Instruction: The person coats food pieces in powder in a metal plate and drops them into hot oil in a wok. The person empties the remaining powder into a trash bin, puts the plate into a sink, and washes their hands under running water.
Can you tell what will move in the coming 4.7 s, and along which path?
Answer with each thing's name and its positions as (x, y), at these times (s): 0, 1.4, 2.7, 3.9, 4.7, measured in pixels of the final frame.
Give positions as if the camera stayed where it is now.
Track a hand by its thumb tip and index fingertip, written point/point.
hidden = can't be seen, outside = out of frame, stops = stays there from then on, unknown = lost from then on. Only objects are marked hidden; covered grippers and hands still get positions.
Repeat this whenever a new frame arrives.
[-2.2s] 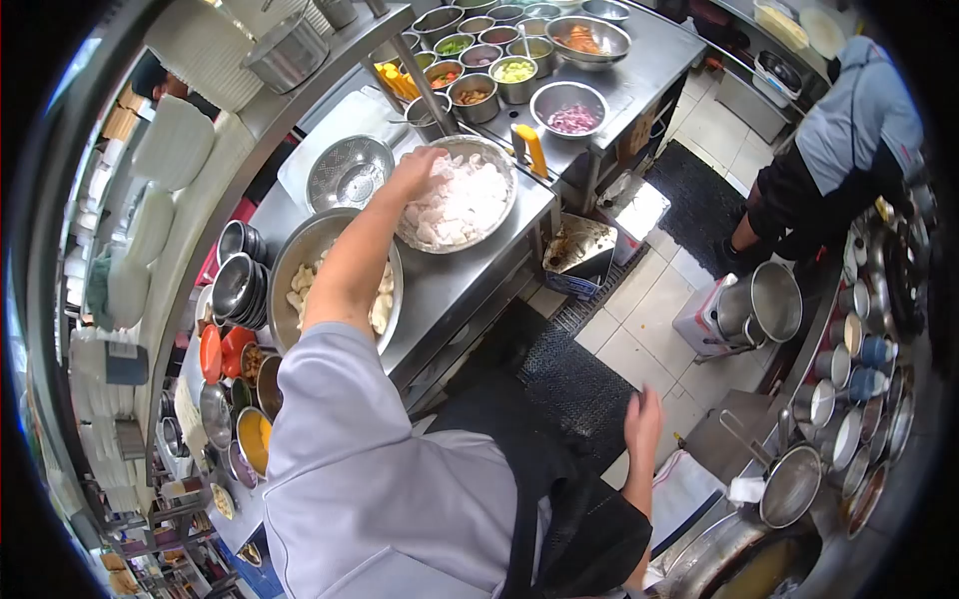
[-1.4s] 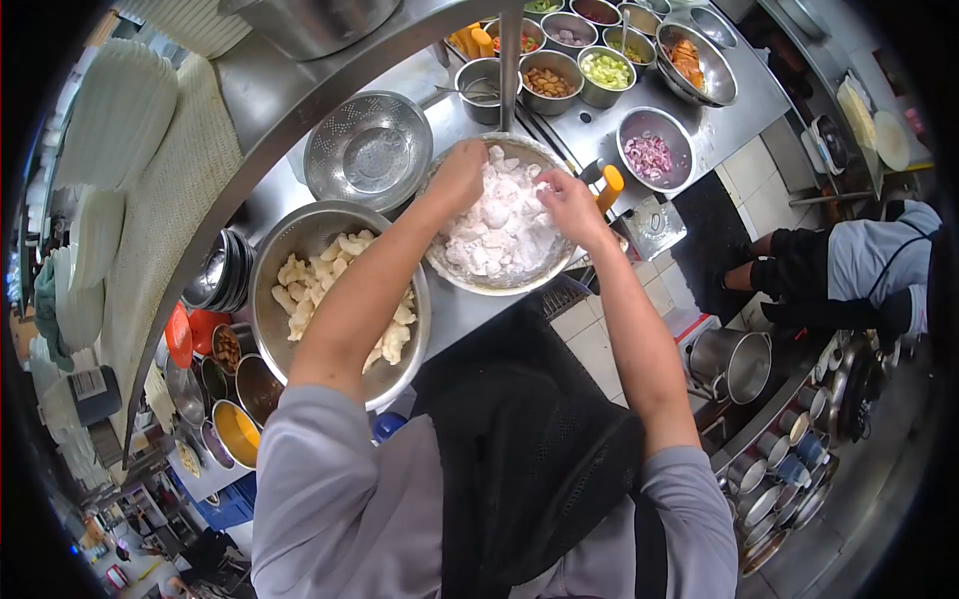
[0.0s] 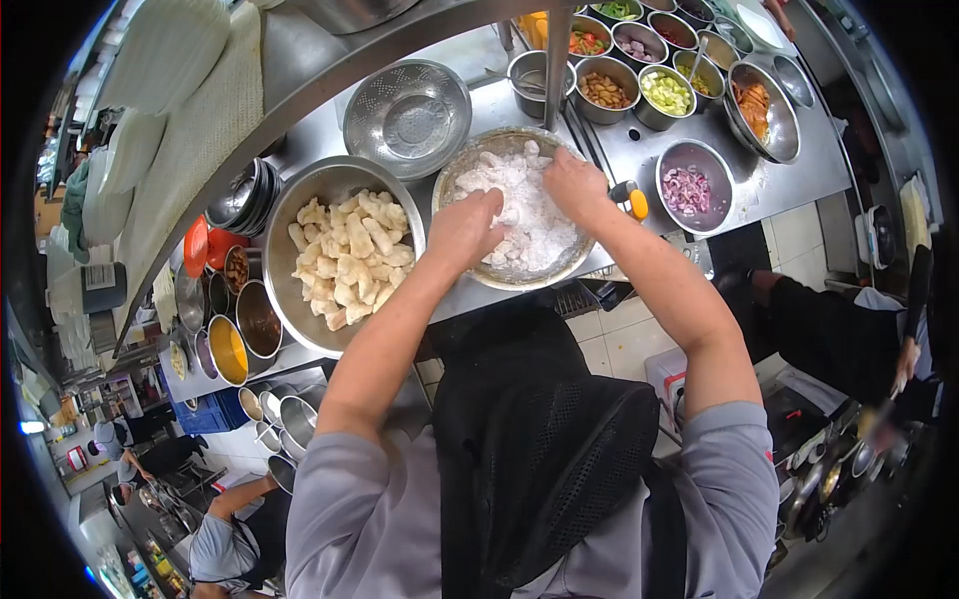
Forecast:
handful of powder-coated food pieces: hidden (493, 229) outside hidden hidden
handful of powder-coated food pieces: hidden (559, 177) outside hidden hidden
left hand: (501, 226)/(495, 210) (505, 237)/(493, 217) outside outside outside
right hand: (558, 183)/(558, 179) (558, 190)/(551, 183) outside outside outside

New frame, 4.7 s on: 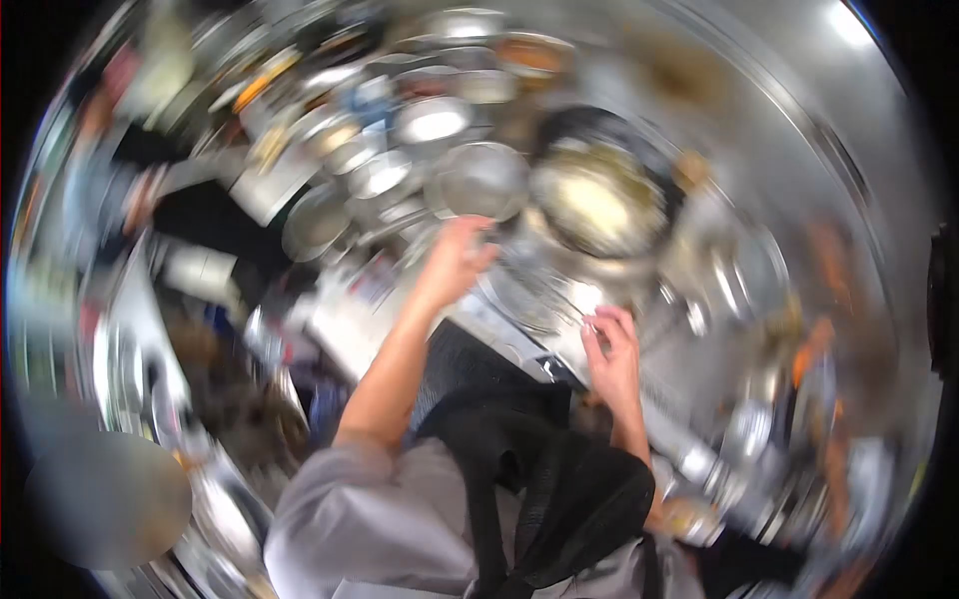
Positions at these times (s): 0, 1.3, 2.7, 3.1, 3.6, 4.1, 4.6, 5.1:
left hand: (492, 249)/(487, 222) (227, 532)/(243, 554) (228, 518)/(231, 529) (219, 532)/(221, 540) (206, 543)/(210, 546) (221, 529)/(218, 533) (204, 539)/(211, 544) (197, 548)/(204, 552)
right hand: (588, 330)/(588, 320) (209, 517)/(204, 491) (191, 500)/(193, 510) (201, 511)/(202, 510) (192, 508)/(196, 506) (216, 504)/(208, 505) (195, 509)/(196, 511) (195, 510)/(197, 515)

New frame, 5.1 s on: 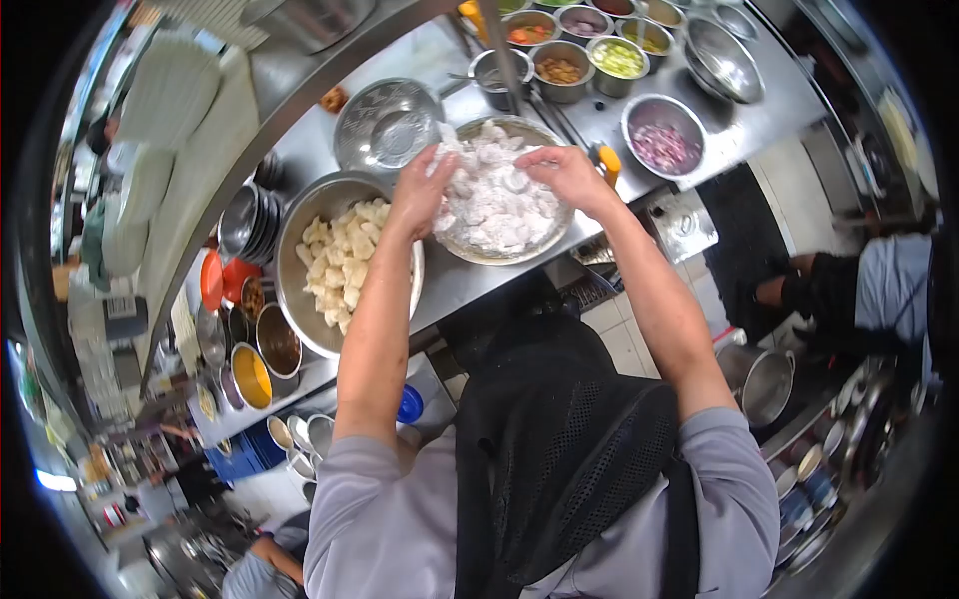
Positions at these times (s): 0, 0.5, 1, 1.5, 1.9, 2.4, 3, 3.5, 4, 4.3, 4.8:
handful of powder-coated food pieces: (445, 153) (580, 126) (776, 598) outside outside outside outside hidden hidden hidden hidden
handful of powder-coated food pieces: (527, 171) (680, 310) outside outside hidden hidden hidden hidden hidden hidden hidden
left hand: (457, 156)/(446, 146) (579, 143)/(581, 139) outside/(782, 594) outside outside outside outside outside (561, 290)/(545, 242) (504, 249)/(477, 189) (492, 188)/(474, 172)
right hand: (531, 173)/(520, 166) (672, 318)/(672, 299) outside outside outside outside outside outside (627, 451)/(644, 430) (519, 245)/(512, 200) (521, 186)/(509, 158)

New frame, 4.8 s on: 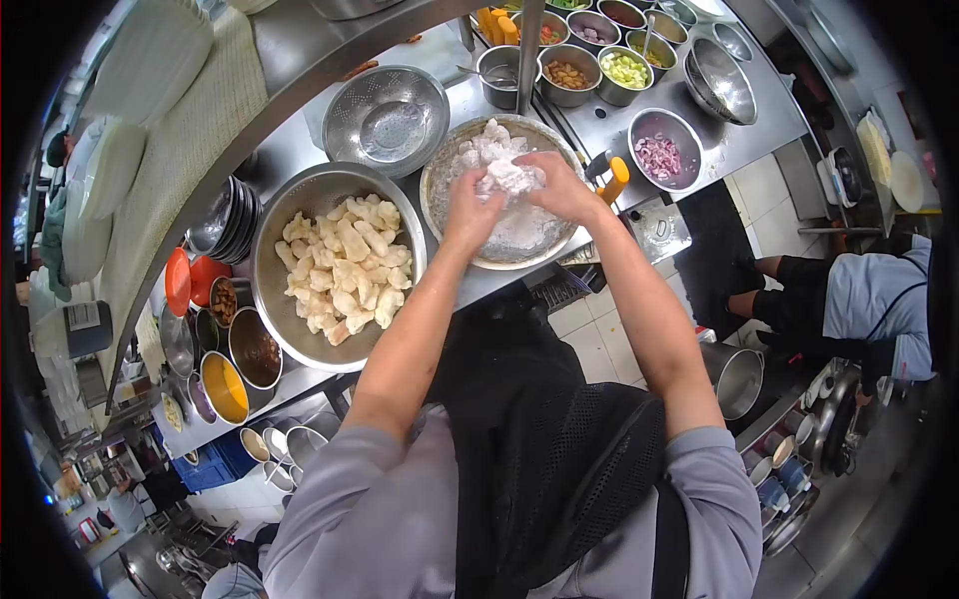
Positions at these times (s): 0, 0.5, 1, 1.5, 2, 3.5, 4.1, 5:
handful of powder-coated food pieces: hidden hidden hidden hidden hidden (495, 188) (490, 189) (465, 182)
left hand: (499, 191)/(479, 173) (463, 182)/(457, 167) (509, 214)/(489, 200) (475, 150)/(457, 143) (478, 179)/(467, 151) (503, 187)/(502, 169) (505, 199)/(496, 174) (481, 190)/(476, 169)
right hand: (530, 191)/(519, 161) (539, 163)/(533, 159) (522, 188)/(526, 174) (528, 166)/(529, 151) (501, 193)/(508, 174) (528, 167)/(517, 169) (527, 179)/(520, 186) (527, 195)/(538, 189)

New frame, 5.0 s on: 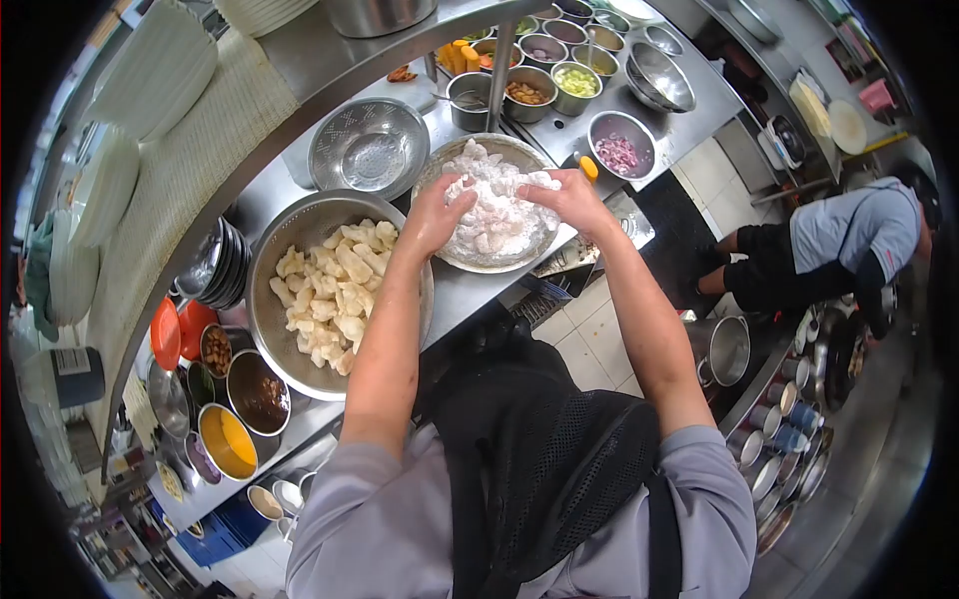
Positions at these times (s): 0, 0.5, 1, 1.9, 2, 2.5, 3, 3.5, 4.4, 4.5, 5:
handful of powder-coated food pieces: (460, 192) (459, 181) (732, 288) hidden hidden hidden hidden hidden hidden hidden hidden
handful of powder-coated food pieces: (539, 186) (557, 197) (733, 460) hidden hidden hidden hidden hidden hidden hidden hidden
left hand: (476, 196)/(467, 181) (470, 185)/(456, 167) (729, 298)/(734, 287) (701, 579)/(709, 582) (714, 582)/(728, 585) (717, 358)/(736, 325) (483, 207)/(431, 196) (481, 185)/(461, 175) (501, 226)/(489, 218) (491, 212)/(476, 206) (469, 187)/(448, 191)
right hand: (520, 193)/(525, 190) (538, 203)/(554, 202) (733, 458)/(732, 458) outside outside (746, 471)/(756, 461) (501, 197)/(514, 166) (492, 181)/(495, 167) (508, 210)/(508, 198) (505, 214)/(505, 194) (482, 179)/(480, 164)

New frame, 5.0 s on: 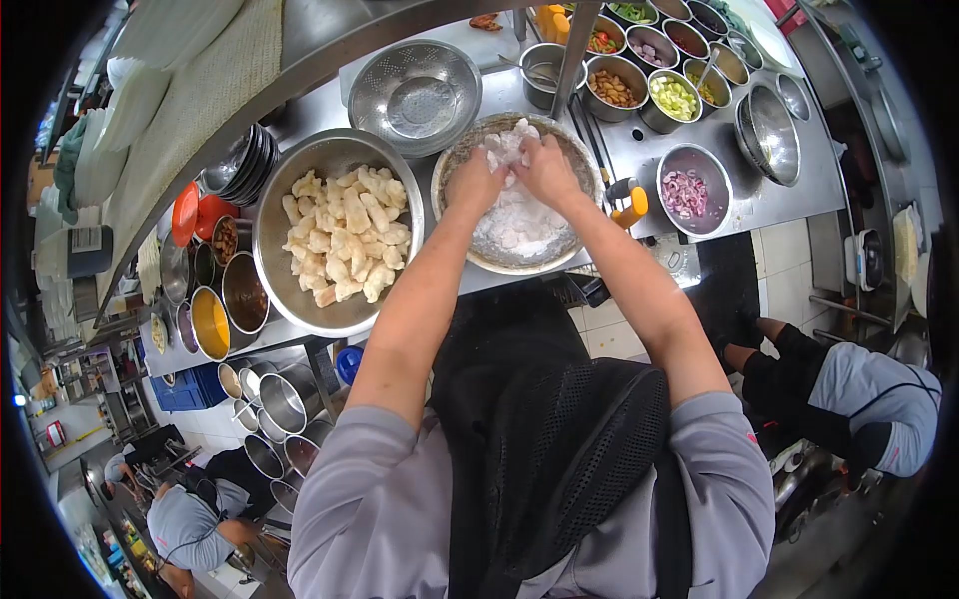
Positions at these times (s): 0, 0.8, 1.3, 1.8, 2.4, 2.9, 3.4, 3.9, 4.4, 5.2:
handful of powder-coated food pieces: hidden (487, 137) (486, 143) (490, 147) (659, 285) outside outside hidden hidden hidden
handful of powder-coated food pieces: hidden hidden (553, 198) (551, 199) (625, 424) outside outside hidden hidden hidden
left hand: (505, 168)/(484, 164) (491, 143)/(481, 133) (486, 141)/(485, 132) (488, 149)/(487, 136) (678, 279)/(701, 242) outside outside outside (594, 387)/(608, 364) (483, 199)/(483, 181)
right hand: (520, 167)/(525, 149) (526, 237)/(533, 219) (534, 207)/(542, 194) (534, 199)/(544, 186) (604, 429)/(618, 420) outside outside outside (631, 550)/(642, 544) (550, 210)/(551, 194)

